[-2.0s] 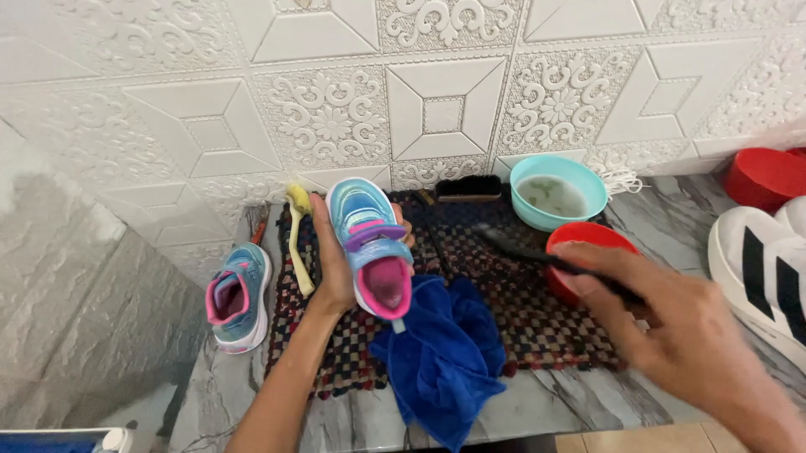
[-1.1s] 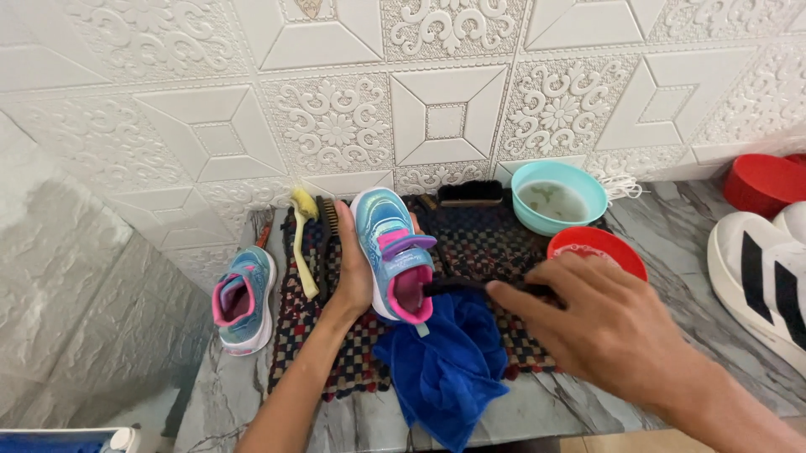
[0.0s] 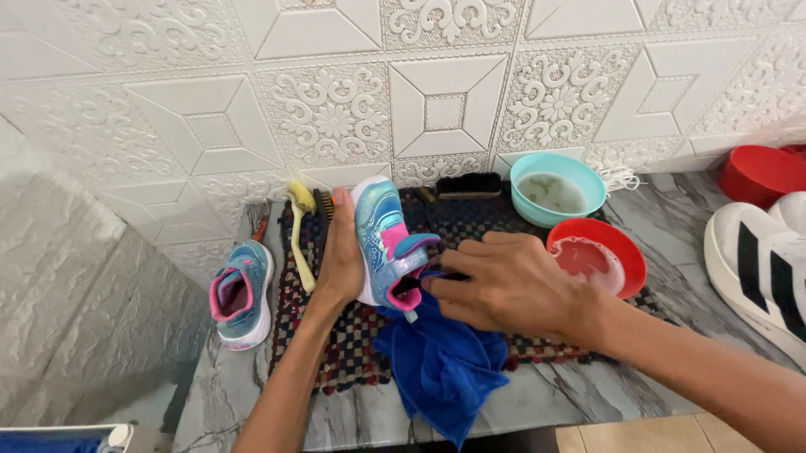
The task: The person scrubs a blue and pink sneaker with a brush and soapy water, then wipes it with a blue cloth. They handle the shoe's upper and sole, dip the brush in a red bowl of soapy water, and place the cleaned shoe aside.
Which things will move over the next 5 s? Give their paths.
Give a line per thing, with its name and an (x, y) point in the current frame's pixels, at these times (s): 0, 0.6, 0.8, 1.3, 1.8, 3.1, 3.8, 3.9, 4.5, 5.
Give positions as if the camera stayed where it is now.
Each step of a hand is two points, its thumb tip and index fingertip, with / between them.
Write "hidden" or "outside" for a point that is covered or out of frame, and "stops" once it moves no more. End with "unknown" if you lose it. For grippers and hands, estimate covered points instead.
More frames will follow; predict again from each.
blue and pink sneaker: (387, 245) (359, 239) (364, 240) (388, 249) (388, 244) (278, 214) (329, 227) (337, 231) (367, 243) (369, 238)
black-handled scrubbing brush: (447, 267) (605, 277) (614, 273) (467, 279) (457, 259) hidden (405, 224) stops
black-handled scrubbing brush: hidden hidden hidden hidden hidden (399, 212) (618, 270) (620, 261) (450, 273) (448, 261)
left hand: (327, 204)/(395, 218) (290, 201)/(370, 206) (300, 201)/(379, 209) (330, 203)/(394, 223) (328, 200)/(389, 217) (188, 198)/(208, 190) (252, 201)/(332, 201) (264, 202)/(342, 202) (292, 228)/(375, 212) (301, 226)/(364, 211)
right hand: (427, 287)/(442, 291) (626, 284)/(610, 273) (635, 282)/(623, 272) (521, 285)/(472, 281) (441, 246)/(441, 250) (390, 226)/(403, 233) (631, 266)/(634, 257) (635, 260)/(635, 254) (440, 280)/(433, 272) (446, 239)/(431, 242)

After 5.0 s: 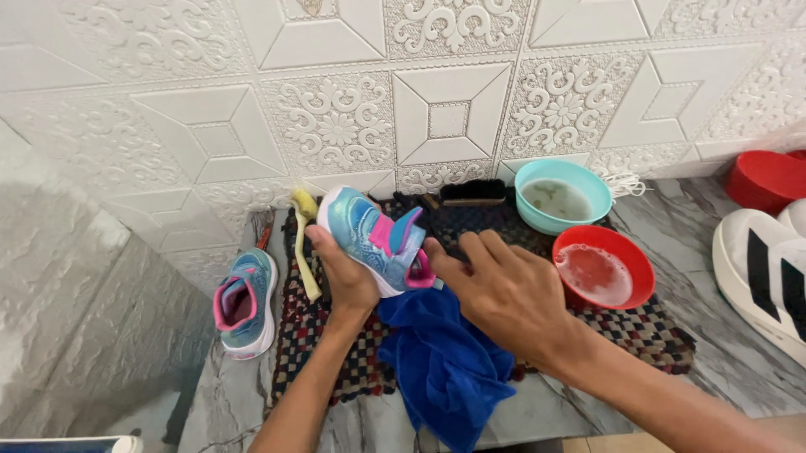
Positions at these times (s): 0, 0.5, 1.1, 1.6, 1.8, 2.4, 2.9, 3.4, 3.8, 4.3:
blue and pink sneaker: (375, 243) (363, 240) (387, 247) (364, 255) (378, 262) (396, 265) (397, 259) (398, 263) (388, 260) (385, 258)
black-handled scrubbing brush: (456, 268) (454, 273) (449, 283) (611, 255) (629, 272) (446, 312) (466, 285) (450, 291) (433, 290) (441, 280)
left hand: (307, 231)/(370, 216) (281, 259)/(360, 212) (330, 233)/(379, 244) (293, 206)/(388, 221) (320, 202)/(396, 229) (352, 200)/(427, 237) (352, 198)/(423, 236) (347, 200)/(426, 244) (334, 196)/(415, 237) (329, 196)/(407, 232)
right hand: (453, 245)/(438, 248) (438, 275)/(433, 276) (458, 294)/(433, 289) (632, 271)/(628, 250) (647, 287)/(645, 264) (463, 326)/(438, 315) (472, 275)/(448, 277) (453, 296)/(430, 296) (436, 289)/(431, 291) (429, 276)/(440, 290)

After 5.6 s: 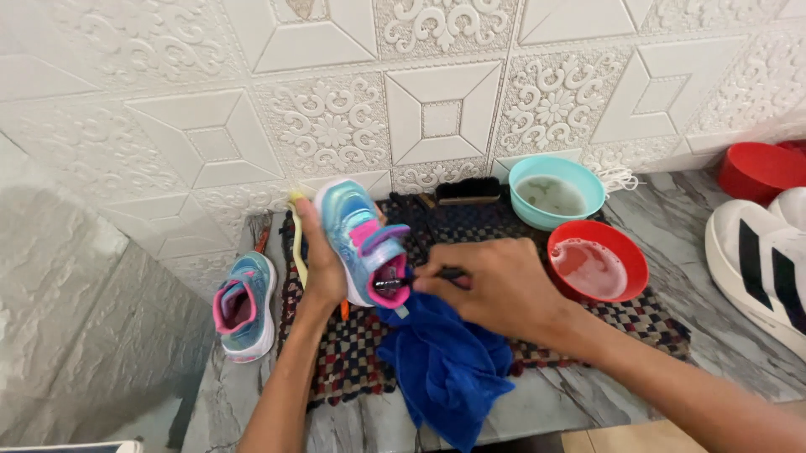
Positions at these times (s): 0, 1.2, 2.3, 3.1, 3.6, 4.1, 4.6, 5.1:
blue and pink sneaker: (363, 243) (379, 243) (382, 240) (352, 248) (372, 246) (381, 242) stops
black-handled scrubbing brush: (431, 276) (451, 277) (445, 264) (632, 253) (525, 283) (466, 256) (433, 265) (448, 271)
left hand: (295, 203)/(373, 214) (312, 223)/(385, 216) (323, 227)/(375, 248) (274, 226)/(367, 218) (304, 220)/(348, 238) (313, 232)/(377, 211) (333, 219)/(375, 227) (332, 228)/(380, 227)
right hand: (417, 283)/(427, 280) (457, 280)/(442, 275) (439, 261)/(449, 269) (649, 261)/(636, 248) (553, 303)/(535, 280) (449, 268)/(446, 246) (446, 280)/(439, 270) (436, 283)/(449, 272)

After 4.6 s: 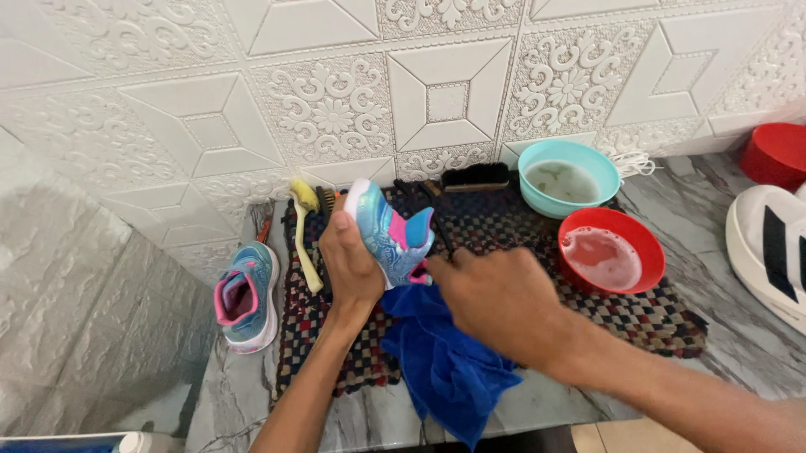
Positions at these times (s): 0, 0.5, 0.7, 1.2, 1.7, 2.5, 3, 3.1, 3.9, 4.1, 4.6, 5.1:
blue and pink sneaker: (389, 235) (389, 237) (388, 239) (383, 241) (391, 252) (388, 253) (388, 249) (395, 257) (390, 254) (383, 250) (391, 253) (366, 248)
black-handled scrubbing brush: (437, 264) (452, 271) (459, 275) (453, 288) (448, 283) (441, 279) (427, 279) (425, 298) (433, 283) (449, 272) (437, 282) (569, 169)
left hand: (332, 217)/(377, 224) (331, 226)/(382, 224) (334, 223)/(387, 226) (328, 210)/(389, 230) (337, 203)/(379, 235) (358, 195)/(401, 222) (359, 207)/(402, 216) (364, 209)/(403, 223) (346, 196)/(405, 205) (340, 189)/(401, 194) (343, 197)/(402, 201) (303, 204)/(357, 217)
right hand: (450, 280)/(444, 269) (440, 284)/(454, 272) (445, 283)/(458, 275) (445, 289)/(446, 295) (447, 280)/(441, 282) (433, 262)/(436, 279) (448, 289)/(430, 276) (436, 290)/(440, 297) (423, 279)/(423, 289) (426, 268)/(439, 289) (428, 281)/(432, 292) (597, 174)/(598, 163)

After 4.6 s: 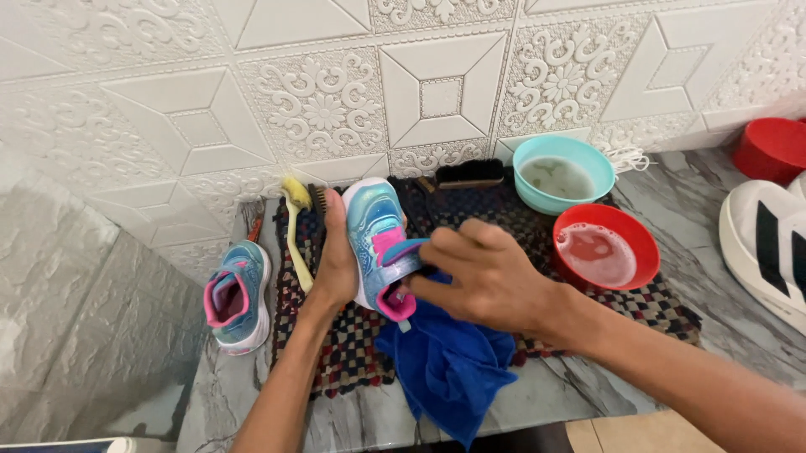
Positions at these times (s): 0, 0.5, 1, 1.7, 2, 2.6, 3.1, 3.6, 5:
blue and pink sneaker: (379, 248) (354, 243) (338, 235) (373, 243) (384, 246) (377, 241) (382, 243) (367, 241) (374, 244)
black-handled scrubbing brush: (424, 276) (559, 160) (601, 172) (502, 268) (420, 281) (420, 265) (438, 264) (447, 251) (450, 255)
left hand: (329, 191)/(391, 194) (288, 199)/(344, 212) (263, 198)/(356, 204) (304, 200)/(387, 213) (331, 201)/(399, 228) (312, 197)/(390, 214) (320, 195)/(382, 219) (297, 195)/(385, 216) (306, 197)/(392, 214)
right hand: (415, 275)/(420, 286) (586, 165)/(587, 154) (616, 171)/(615, 170) (532, 280)/(520, 261) (435, 271)/(446, 285) (431, 255)/(446, 273) (441, 257)/(438, 267) (430, 242)/(421, 251) (421, 256)/(437, 259)

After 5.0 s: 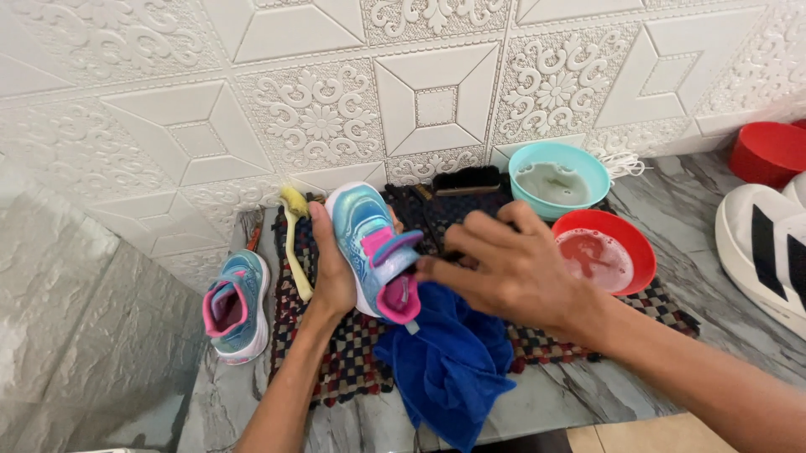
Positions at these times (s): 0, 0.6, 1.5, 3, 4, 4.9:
blue and pink sneaker: (373, 252) (375, 247) (349, 247) (364, 232) (291, 219) (311, 223)
black-handled scrubbing brush: (447, 263) (423, 260) (448, 244) (427, 269) (412, 210) (410, 220)
blue cloth: (446, 361) (446, 361) (446, 361) (446, 361) (446, 361) (422, 361)
left hand: (307, 205)/(391, 222) (329, 203)/(394, 222) (273, 203)/(370, 212) (291, 211)/(356, 205) (203, 198)/(224, 185) (226, 201)/(305, 182)
right hand: (419, 264)/(435, 267) (429, 261)/(432, 271) (462, 246)/(480, 233) (446, 297)/(435, 262) (427, 212)/(415, 195) (423, 286)/(430, 287)

